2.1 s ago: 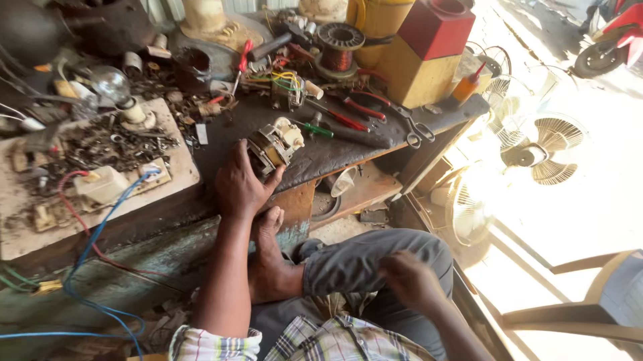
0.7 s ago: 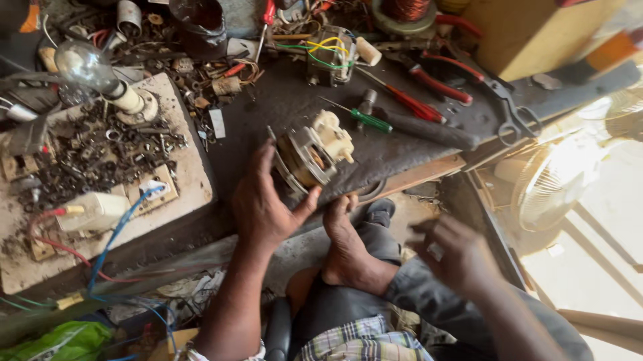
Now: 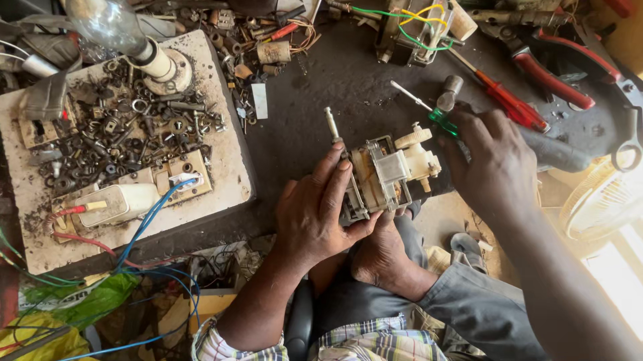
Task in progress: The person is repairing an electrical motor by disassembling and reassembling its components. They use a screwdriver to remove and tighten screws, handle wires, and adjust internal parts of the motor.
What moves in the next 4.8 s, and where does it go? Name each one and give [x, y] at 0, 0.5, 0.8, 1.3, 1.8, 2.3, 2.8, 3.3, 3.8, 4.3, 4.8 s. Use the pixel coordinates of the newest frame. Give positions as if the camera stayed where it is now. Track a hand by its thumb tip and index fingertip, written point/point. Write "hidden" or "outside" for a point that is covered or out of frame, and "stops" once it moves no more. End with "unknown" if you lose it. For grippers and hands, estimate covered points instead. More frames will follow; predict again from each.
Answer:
small metal electric motor with cream plastic gearbox: [382, 176] [385, 182] [396, 190] [406, 138] [398, 107] [551, 269] [545, 327] [545, 349] [540, 350] [543, 348] [547, 344]
green-handled screwdriver: [434, 114] [449, 131] [506, 251] [499, 323] [533, 344] outside outside outside outside outside outside
left hand: [378, 213]/[340, 161] [376, 216]/[343, 164] [388, 226]/[360, 163] [419, 175]/[413, 94] [426, 94]/[425, 45] [561, 254]/[575, 235] [564, 318]/[567, 299] [568, 349]/[569, 325] [569, 351]/[562, 324] [568, 351]/[565, 323] [556, 333]/[565, 323]
right hand: [443, 140]/[455, 121] [452, 156]/[470, 144] [490, 266]/[502, 259] [483, 334]/[486, 322] [511, 351]/[514, 341] outside outside outside outside outside outside

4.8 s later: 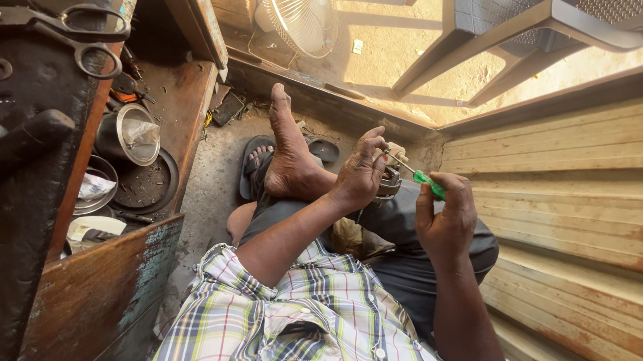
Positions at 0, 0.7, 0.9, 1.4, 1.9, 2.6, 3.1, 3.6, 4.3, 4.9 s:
small metal electric motor with cream plastic gearbox: [385, 173] [368, 149] [365, 147] [372, 135] [347, 169] [340, 165] [344, 166] [331, 166] stops
green-handled screwdriver: [419, 176] [415, 148] [412, 147] [429, 147] [412, 177] [395, 176] [397, 174] [383, 160] [383, 163] [378, 159]
left hand: [384, 157]/[382, 142] [369, 136]/[364, 116] [366, 132]/[363, 114] [374, 127]/[374, 96] [353, 154]/[352, 143] [357, 150]/[354, 138] [349, 150]/[349, 136] [337, 139]/[337, 130] stops
right hand: [424, 183]/[433, 174] [416, 155]/[426, 146] [410, 155]/[425, 143] [430, 158]/[443, 154] [414, 180]/[430, 175] [409, 179]/[413, 174] [405, 181]/[415, 171] [393, 169]/[399, 158] [392, 174]/[401, 162] [389, 163]/[394, 157]

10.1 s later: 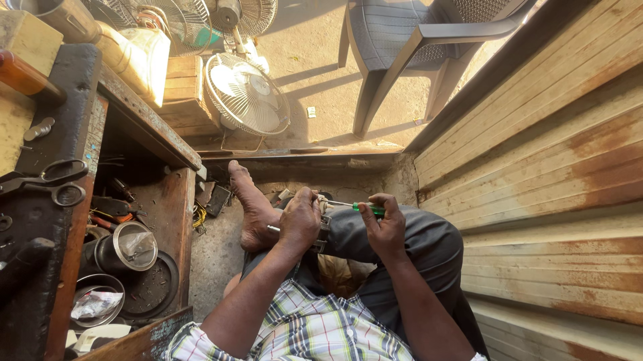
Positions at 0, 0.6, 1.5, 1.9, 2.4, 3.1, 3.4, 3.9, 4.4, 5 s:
small metal electric motor with cream plastic gearbox: [318, 223] [316, 222] [326, 219] [327, 221] [326, 224] [328, 223] [328, 224] [333, 227] stops
green-handled screwdriver: [356, 206] [355, 207] [365, 207] [365, 209] [366, 208] [365, 214] [365, 214] [373, 215] [370, 218] [371, 223]
left hand: [317, 199]/[313, 197] [317, 200]/[314, 198] [326, 198]/[323, 194] [327, 200]/[323, 198] [326, 203]/[323, 201] [328, 201]/[325, 199] [328, 204]/[327, 200] [336, 206]/[333, 201] [335, 207]/[331, 202] [338, 211]/[333, 208]
right hand: [362, 206]/[373, 198] [360, 204]/[372, 197] [370, 211]/[382, 195] [369, 211]/[381, 200] [369, 210]/[380, 200] [370, 219]/[374, 213] [370, 214]/[371, 211] [378, 220]/[381, 214] [371, 225]/[375, 215] [370, 226]/[373, 218]

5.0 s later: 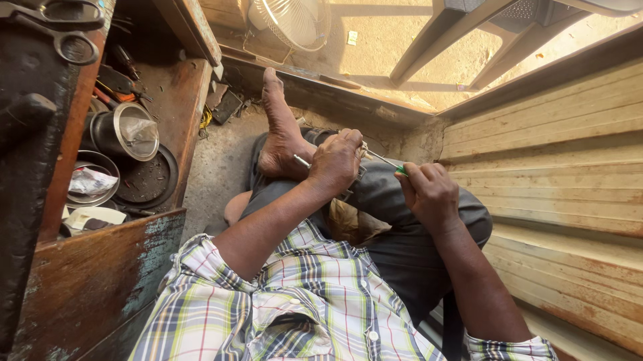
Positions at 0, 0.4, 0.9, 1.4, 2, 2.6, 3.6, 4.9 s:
right hand: [398, 172]/[404, 165] [398, 171]/[403, 166] [391, 171]/[401, 164] [399, 168]/[401, 170] [397, 169]/[397, 185] [388, 170]/[401, 168] [386, 161]/[396, 155] [388, 169]/[395, 162]

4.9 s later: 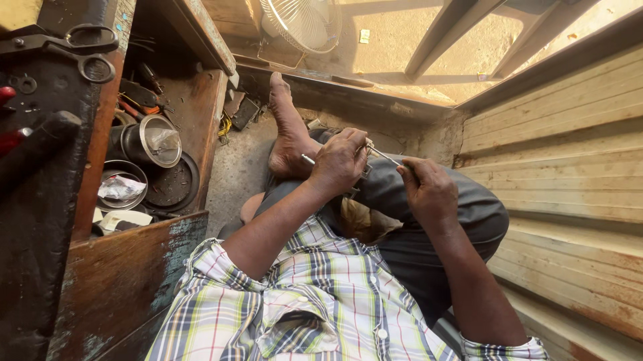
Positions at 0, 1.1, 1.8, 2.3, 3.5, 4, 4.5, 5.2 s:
small metal electric motor with cream plastic gearbox: [359, 163] [365, 164] [354, 148] [320, 167] [289, 198] [221, 211] [222, 177] [182, 185]
green-handled screwdriver: [401, 166] [410, 178] [424, 171] [408, 188] hidden hidden hidden [275, 105]
left hand: [366, 149]/[363, 140] [382, 175]/[374, 131] [372, 148]/[363, 100] [290, 154]/[320, 79] [241, 184]/[275, 179] [178, 206]/[200, 196] [172, 168]/[199, 158] [136, 183]/[136, 155]
right hand: [399, 166]/[407, 159] [403, 181]/[413, 176] [419, 179]/[424, 172] [401, 189]/[401, 179] [356, 188]/[353, 185] unknown

